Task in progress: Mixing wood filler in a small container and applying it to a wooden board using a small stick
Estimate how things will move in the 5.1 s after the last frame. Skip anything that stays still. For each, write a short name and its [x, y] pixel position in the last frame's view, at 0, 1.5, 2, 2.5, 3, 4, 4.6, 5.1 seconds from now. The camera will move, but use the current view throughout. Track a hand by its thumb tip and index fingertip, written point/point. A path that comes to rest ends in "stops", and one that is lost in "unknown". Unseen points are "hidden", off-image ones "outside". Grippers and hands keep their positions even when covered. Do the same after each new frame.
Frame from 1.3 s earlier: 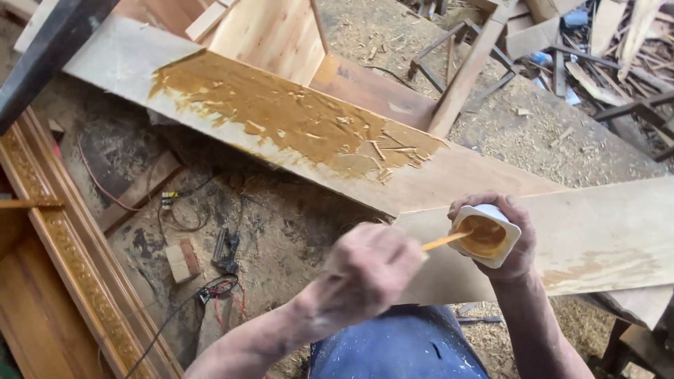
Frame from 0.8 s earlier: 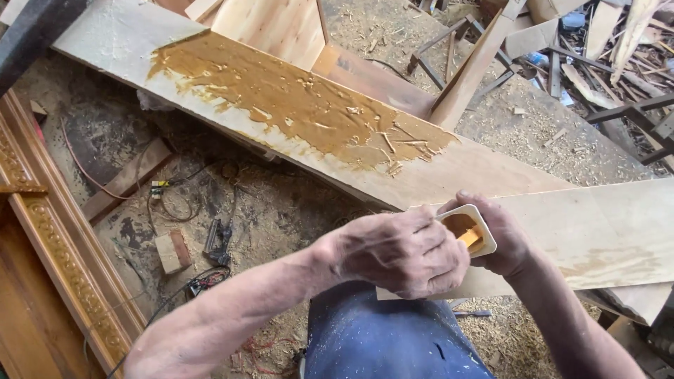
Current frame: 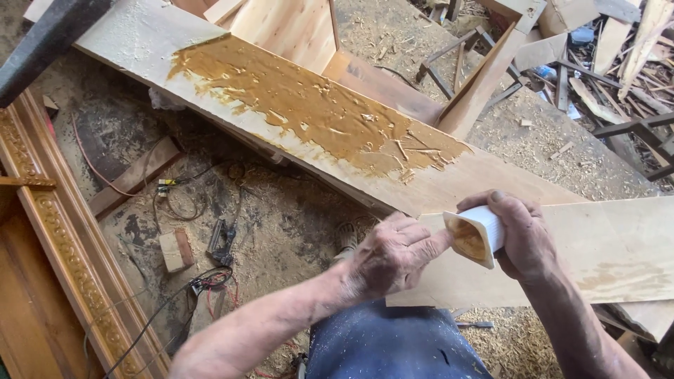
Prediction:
small white plastic cup of wood filler: [475, 234] [587, 242] [592, 241] [595, 245] [598, 244] [597, 241] [594, 243] [576, 247]
small flat wooden stick: [455, 238] [428, 187] [404, 184] [407, 186] [470, 175] [468, 182] [461, 173] [425, 233]
left hand: [437, 244]/[455, 229] [440, 219]/[432, 198] [402, 206]/[405, 181] [430, 213]/[417, 189] [467, 209]/[470, 193] [450, 207]/[448, 186] [445, 194]/[446, 177] [402, 260]/[418, 241]
right hand: [491, 199]/[464, 203] [635, 235]/[595, 224] [640, 234]/[600, 223] [642, 237]/[602, 226] [646, 238]/[606, 225] [642, 234]/[604, 223] [645, 235]/[607, 221] [608, 225]/[577, 215]

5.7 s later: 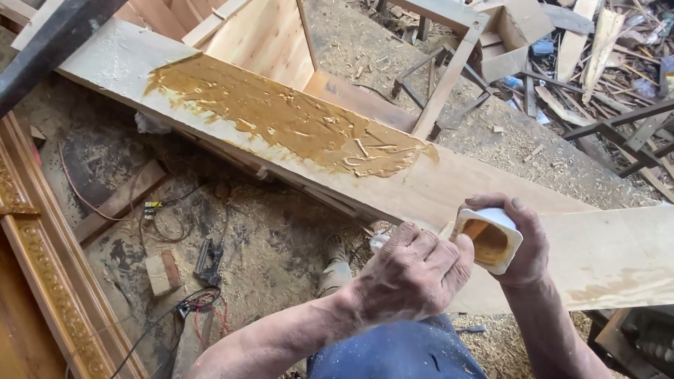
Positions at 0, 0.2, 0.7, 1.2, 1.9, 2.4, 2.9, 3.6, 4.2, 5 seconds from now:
small white plastic cup of wood filler: [488, 238] [486, 240] [494, 208] [504, 213] [545, 240] [541, 240] [539, 239] [540, 239] [540, 243] [506, 242]
small flat wooden stick: [448, 231] [444, 231] [445, 221] [408, 165] [427, 163] [423, 164] [434, 156] [368, 108] [355, 112] [518, 242]
left hand: [458, 251]/[467, 239] [450, 255]/[456, 238] [421, 223]/[431, 221] [394, 189]/[396, 179] [443, 192]/[436, 176] [415, 189]/[415, 173] [424, 188]/[433, 171] [366, 123]/[366, 126] [346, 119]/[345, 125] [494, 256]/[500, 248]
right hand: [513, 204]/[475, 205] [513, 205]/[475, 203] [528, 196]/[499, 187] [542, 201]/[513, 192] [585, 230]/[555, 221] [578, 229]/[548, 217] [576, 228]/[546, 218] [578, 229]/[544, 218] [579, 232]/[544, 220] [541, 218]/[505, 206]

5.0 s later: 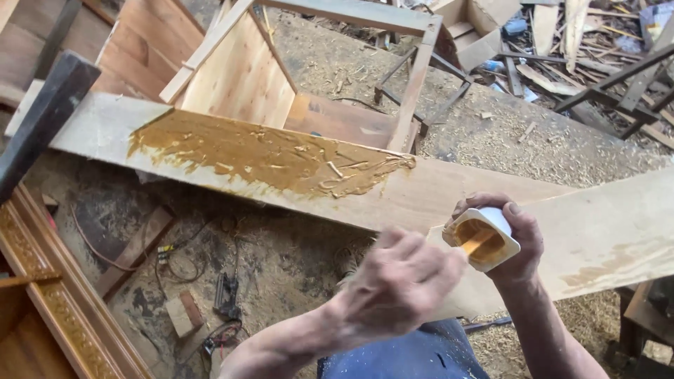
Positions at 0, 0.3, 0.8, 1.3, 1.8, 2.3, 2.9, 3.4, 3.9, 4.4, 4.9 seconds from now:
small white plastic cup of wood filler: [482, 238] [460, 239] [495, 212] [487, 225] [503, 224] [521, 234] [514, 232] [513, 230] [510, 226] [475, 237] [449, 243]
small flat wooden stick: [473, 244] [435, 232] [382, 203] [327, 155] [429, 188] [416, 196] [325, 203] [413, 190] [371, 190] [411, 280] [418, 244]
left hand: [453, 262]/[458, 253] [419, 239]/[424, 230] [351, 212]/[361, 211] [326, 178]/[322, 165] [427, 208]/[423, 203] [412, 221]/[411, 203] [335, 230]/[325, 216] [417, 218]/[415, 206] [379, 218]/[368, 193] [374, 302]/[378, 279] [402, 264]/[413, 244]
right hand: [511, 209]/[475, 203] [488, 212]/[456, 207] [528, 195]/[502, 191] [517, 206]/[492, 203] [535, 205]/[512, 200] [552, 215]/[529, 210] [544, 212]/[522, 206] [540, 214]/[526, 209] [539, 208]/[517, 203] [500, 212]/[463, 203] [477, 238]/[457, 208]

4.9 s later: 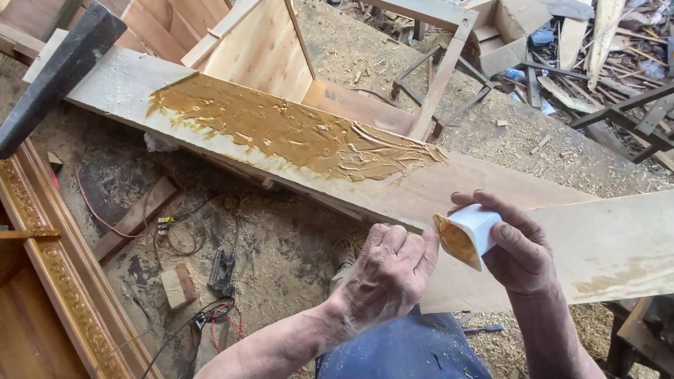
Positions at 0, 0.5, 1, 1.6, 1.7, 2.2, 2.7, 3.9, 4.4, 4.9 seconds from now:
small white plastic cup of wood filler: [467, 234] [469, 239] [470, 212] [480, 213] [480, 214] [483, 212] [492, 210] [458, 223] [422, 222] [419, 226]
small flat wooden stick: [438, 228] [448, 254] [288, 188] [175, 127] [180, 128] [217, 142] [226, 141] [247, 167] [386, 225] [402, 231]
left hand: [420, 247]/[433, 228] [441, 261]/[449, 253] [278, 208]/[287, 210] [167, 145]/[170, 138] [170, 146]/[172, 138] [208, 160]/[207, 151] [221, 160]/[221, 165] [235, 187]/[238, 190] [367, 247]/[366, 232] [389, 249]/[394, 244]
right hand: [496, 231]/[479, 200] [497, 231]/[479, 212] [501, 205]/[486, 187] [503, 203]/[495, 187] [504, 201]/[495, 187] [488, 210]/[495, 185] [513, 196]/[503, 185] [491, 213]/[471, 192] [452, 211]/[443, 199] [449, 224]/[440, 204]

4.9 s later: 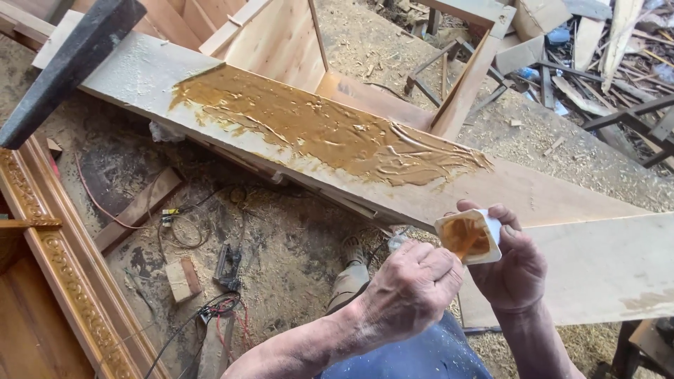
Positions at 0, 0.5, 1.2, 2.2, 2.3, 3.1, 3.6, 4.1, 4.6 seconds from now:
small white plastic cup of wood filler: [469, 236] [477, 241] [529, 226] [522, 225] [526, 226] [445, 229] [421, 223] [429, 238] [422, 218]
small flat wooden stick: [465, 245] [460, 243] [242, 148] [201, 127] [185, 134] [183, 155] [375, 206] [392, 212] [395, 212]
left hand: [451, 264]/[455, 259] [445, 252]/[444, 258] [237, 168]/[241, 173] [191, 146]/[191, 144] [183, 144]/[182, 143] [168, 169]/[172, 177] [352, 223]/[358, 211] [365, 218]/[377, 206] [368, 214]/[375, 220]
right hand: [503, 235]/[493, 214] [510, 239]/[500, 223] [557, 223]/[555, 217] [549, 214]/[533, 195] [556, 219]/[551, 198] [476, 225]/[458, 199] [453, 218]/[446, 199] [460, 238]/[456, 218] [455, 223]/[448, 198]

